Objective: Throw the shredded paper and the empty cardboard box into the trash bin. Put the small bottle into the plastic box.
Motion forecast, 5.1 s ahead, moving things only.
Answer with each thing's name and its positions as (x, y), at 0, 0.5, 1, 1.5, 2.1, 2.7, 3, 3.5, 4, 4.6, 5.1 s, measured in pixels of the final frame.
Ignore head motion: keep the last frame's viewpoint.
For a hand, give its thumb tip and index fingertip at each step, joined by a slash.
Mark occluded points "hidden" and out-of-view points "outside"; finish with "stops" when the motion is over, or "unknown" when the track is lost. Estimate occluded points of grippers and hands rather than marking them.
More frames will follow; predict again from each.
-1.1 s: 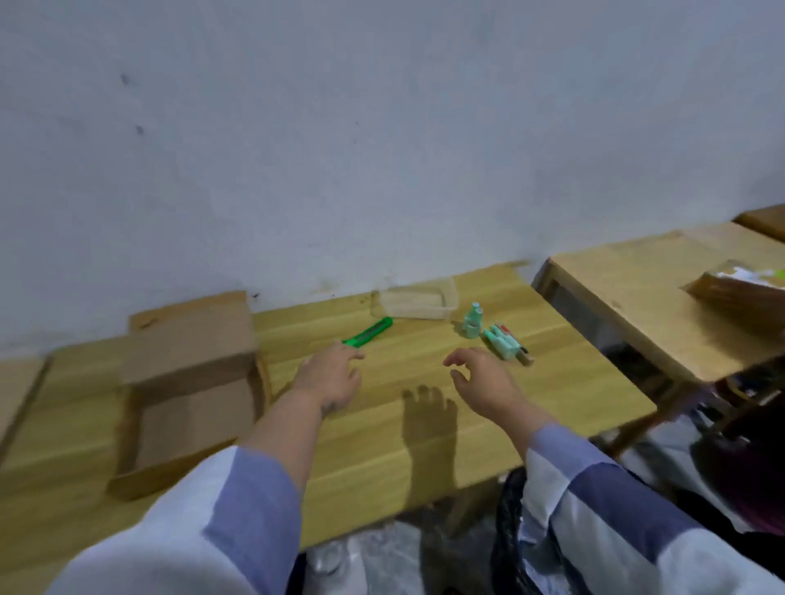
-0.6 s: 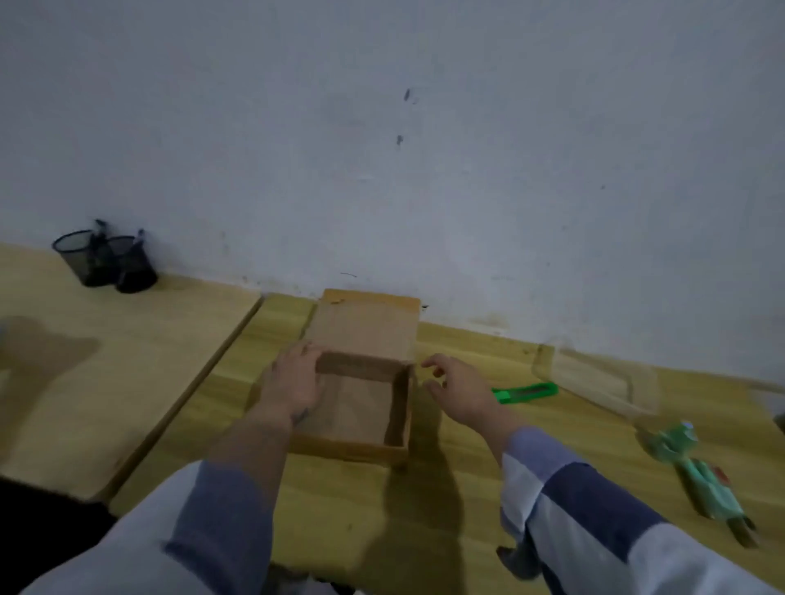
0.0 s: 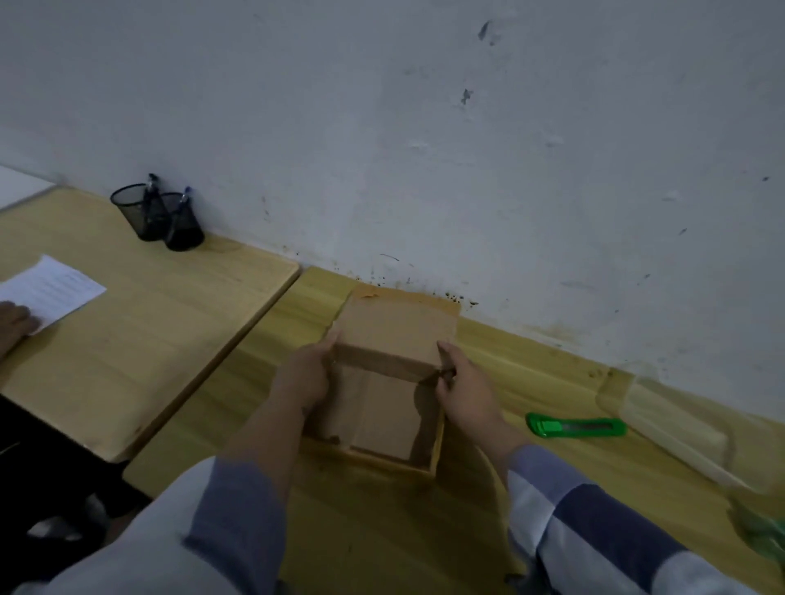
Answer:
open brown cardboard box: (386, 374) (439, 412) outside outside outside outside outside outside outside hidden hidden
bunch of small mint-green bottles: (763, 534) (763, 534) (763, 534) (763, 534) (763, 534) (763, 534) (763, 534) (763, 534) (763, 534) outside (766, 520)
clear plastic box: (689, 429) (689, 429) (689, 429) (689, 429) (689, 429) (689, 429) (689, 429) (689, 429) (689, 429) (691, 421) (693, 409)
left hand: (318, 357)/(334, 321) (367, 393)/(384, 351) outside outside outside outside outside outside (664, 453)/(658, 414) (682, 437)/(635, 370) (689, 427)/(632, 375)
right hand: (441, 376)/(440, 337) (513, 457)/(517, 405) outside unknown

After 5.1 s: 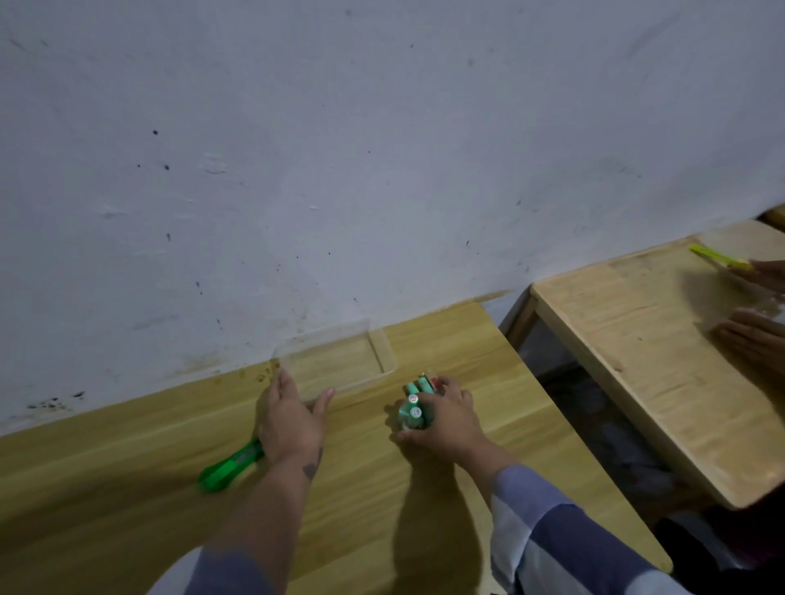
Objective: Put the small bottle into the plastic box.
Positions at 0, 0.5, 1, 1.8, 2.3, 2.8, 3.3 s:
bunch of small mint-green bottles: (417, 404) (405, 377) (329, 358) (319, 366) (315, 375) stops
left hand: (328, 383)/(276, 364) (325, 383)/(275, 363) (323, 390)/(277, 364) (318, 389)/(274, 361) stops
right hand: (397, 432)/(408, 396) (388, 408)/(396, 376) (318, 386)/(329, 369) (319, 383)/(300, 344) (313, 383)/(306, 372) (332, 362)/(324, 356) (327, 370)/(326, 349)

